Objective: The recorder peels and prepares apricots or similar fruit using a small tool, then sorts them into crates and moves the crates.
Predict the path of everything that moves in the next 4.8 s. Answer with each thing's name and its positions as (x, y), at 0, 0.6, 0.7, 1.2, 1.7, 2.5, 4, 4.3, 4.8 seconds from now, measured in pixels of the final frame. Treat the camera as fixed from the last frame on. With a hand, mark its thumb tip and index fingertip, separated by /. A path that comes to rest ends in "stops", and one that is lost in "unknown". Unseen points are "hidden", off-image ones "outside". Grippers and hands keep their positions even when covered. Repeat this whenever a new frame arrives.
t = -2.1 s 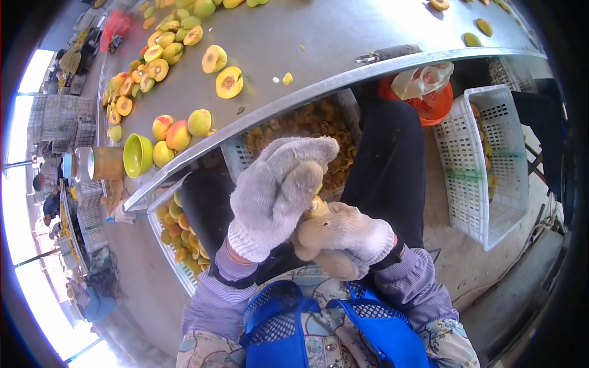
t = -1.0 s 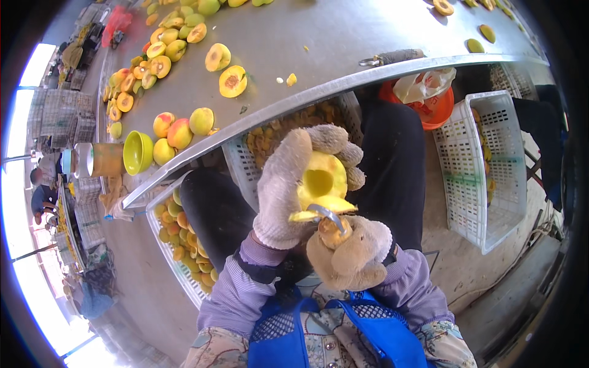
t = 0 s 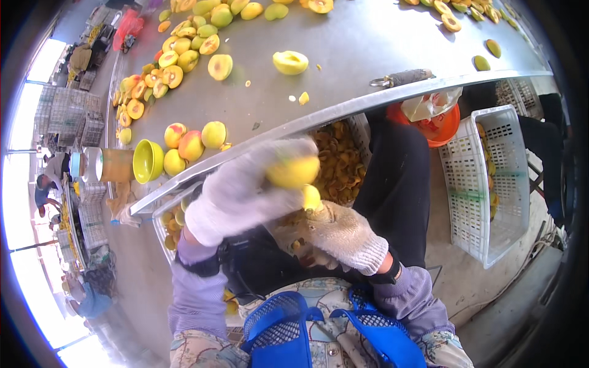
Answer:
loop-bladed pitting tool: (316, 211) (312, 219) (316, 215) (333, 203) (327, 221) (312, 229) (262, 272) (283, 269) (297, 264)
yellow peach half: (293, 170) (265, 158) (273, 176) (298, 201) (292, 215) (285, 223) (228, 278) (261, 273) hidden
left hand: (298, 192)/(306, 149) (290, 177)/(269, 136) (300, 192)/(282, 146) (295, 216)/(320, 184) (286, 193)/(305, 167) (283, 218)/(298, 180) (251, 240)/(268, 229) (268, 235)/(286, 212) (288, 238)/(299, 212)
right hand: (301, 228)/(309, 235) (299, 241)/(305, 230) (304, 233)/(312, 220) (311, 224)/(315, 223) (302, 241)/(308, 239) (295, 257)/(298, 249) (273, 293)/(268, 301) (288, 286)/(285, 302) (305, 278)/(295, 293)

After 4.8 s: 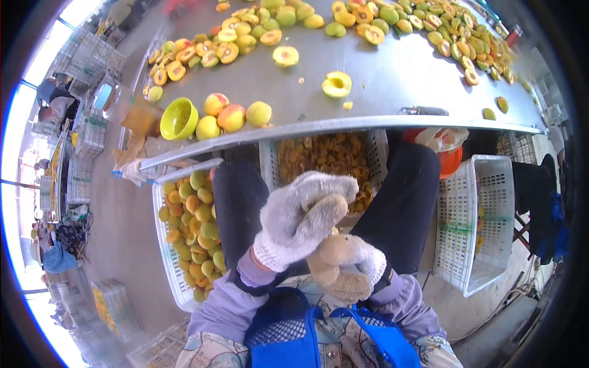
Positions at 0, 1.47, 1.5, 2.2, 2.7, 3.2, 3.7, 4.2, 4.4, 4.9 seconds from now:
loop-bladed pitting tool: (333, 234) (354, 192) (351, 191) (295, 201) (285, 198) (274, 194) (293, 190) (298, 151) (276, 103) (321, 94)
yellow-green pitted peach half: (337, 85) (323, 92) (304, 100) hidden hidden hidden hidden hidden hidden hidden
left hand: (341, 200)/(345, 186) (326, 115)/(311, 91) (308, 124)/(293, 100) (223, 284)/(222, 281) (215, 281)/(208, 277) (215, 274)/(204, 271) (215, 274)/(202, 271) (215, 275)/(203, 272) (214, 277)/(201, 274) (178, 209)/(177, 191)
right hand: (339, 247)/(324, 263) (354, 213)/(347, 227) (353, 212)/(345, 227) (301, 215)/(306, 226) unknown

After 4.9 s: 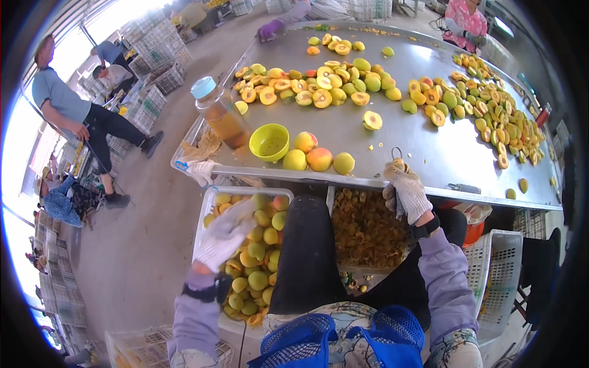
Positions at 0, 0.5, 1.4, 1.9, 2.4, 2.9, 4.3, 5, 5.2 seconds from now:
red-blushed yellow peach half: (306, 142) hidden hidden (268, 205) hidden hidden hidden hidden hidden
yellow-green peach half: (343, 164) (343, 164) (356, 155) (276, 179) hidden hidden hidden hidden hidden
yellow peach half: (294, 160) (294, 160) (294, 160) (294, 160) (294, 160) (309, 159) hidden hidden hidden
red-orange peach half: (319, 159) (319, 159) (319, 159) (319, 159) (319, 159) (319, 159) (319, 159) (271, 185) (241, 276)
left hand: (251, 221)/(250, 205) (317, 145)/(308, 136) (354, 165)/(352, 146) (266, 187)/(272, 168) (233, 245)/(224, 231) (312, 165)/(310, 149) (343, 154)/(346, 143) (277, 200)/(269, 183) (244, 281)/(236, 271)
right hand: (388, 169)/(389, 173) (386, 177)/(384, 182) (384, 180)/(381, 185) (389, 175)/(389, 187) (392, 172)/(391, 185) (390, 176)/(387, 181) (388, 178)/(386, 183) (393, 171)/(390, 175) (395, 169)/(391, 174)

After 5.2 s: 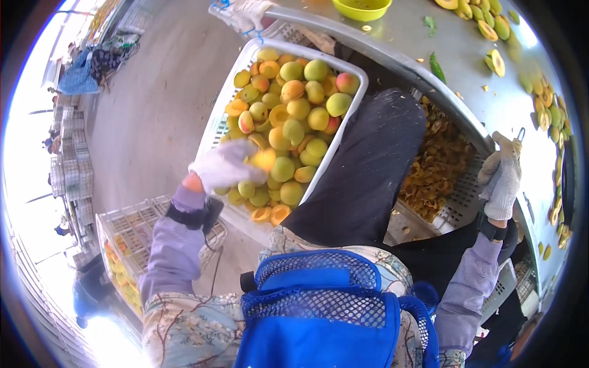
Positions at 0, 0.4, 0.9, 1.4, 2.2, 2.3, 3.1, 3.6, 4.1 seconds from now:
red-orange peach half: (262, 161) (263, 201) (261, 202) (261, 202) hidden hidden hidden hidden hidden
left hand: (266, 174)/(258, 154) (266, 209)/(257, 197) (225, 179)/(218, 164) (220, 167)/(221, 161) (291, 197)/(289, 172) (292, 207)/(298, 187) (287, 208)/(288, 192) (277, 159)/(271, 154) (251, 140)/(245, 122)

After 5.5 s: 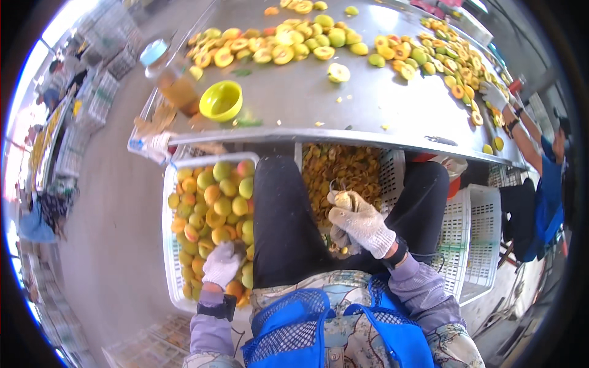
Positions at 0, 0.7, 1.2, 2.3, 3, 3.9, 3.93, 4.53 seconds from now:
loop-bladed pitting tool: (341, 196) (378, 164) (363, 193) (354, 198) (358, 195) (369, 187) (367, 188) (367, 197)
pale yellow peach half with pink centre: (338, 73) (338, 73) (363, 101) (364, 122) stops
large yellow peach half: hidden hidden (354, 81) (366, 108) stops
yellow-orange peach half: hidden hidden (328, 81) (293, 107) stops
orange peach half with pit: hidden (337, 50) (337, 50) (337, 50) hidden (386, 157) (389, 159) (414, 161)
peach half with ragged red centre: hidden hidden (361, 53) (379, 96) stops
green peach half: hidden (328, 41) (328, 41) (348, 86) (372, 80) stops
green peach half: hidden (316, 45) (316, 45) (331, 79) (356, 81) stops
green peach half with pale flesh: hidden hidden hidden (316, 87) (332, 79) stops
left hand: (244, 254)/(243, 250) (309, 62)/(295, 45) (340, 77)/(330, 63) (318, 76)/(313, 65) (362, 110)/(341, 97) (363, 144)/(366, 144) (363, 145)/(367, 143) (383, 155)/(379, 146)
right hand: (331, 211)/(332, 202) (374, 173)/(366, 169) (357, 201)/(353, 186) (349, 208)/(347, 186) (354, 207)/(347, 189) (361, 207)/(371, 199) (360, 207)/(371, 200) (360, 210)/(357, 215)

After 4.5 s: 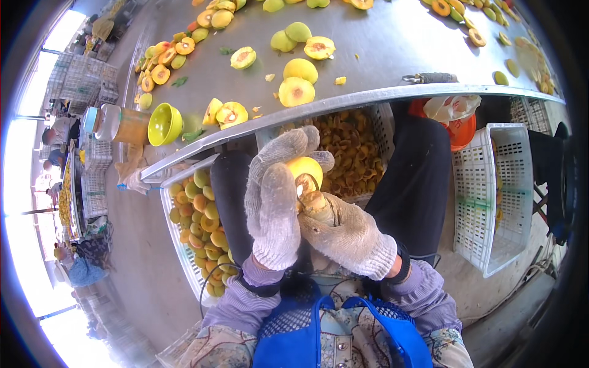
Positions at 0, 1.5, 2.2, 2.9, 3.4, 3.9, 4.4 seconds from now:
loop-bladed pitting tool: (311, 195) (348, 208) (340, 178) (316, 192) (314, 186) (343, 174) (321, 188)
orange peach half with pit: (305, 174) (366, 169) hidden hidden hidden hidden hidden
yellow peach half with pit: (232, 115) (232, 115) (232, 115) (263, 125) (306, 169) (322, 167) (298, 168)
left hand: (269, 167)/(294, 135) (356, 166)/(364, 154) (197, 182)/(193, 172) (261, 118)/(255, 96) (275, 142)/(309, 133) (314, 136)/(321, 125) (276, 149)/(300, 133)
right hand: (296, 220)/(307, 217) (349, 220)/(330, 246) (346, 206)/(330, 220) (302, 216)/(303, 214) (298, 210)/(308, 211) (320, 197)/(319, 200) (305, 212)/(313, 213)

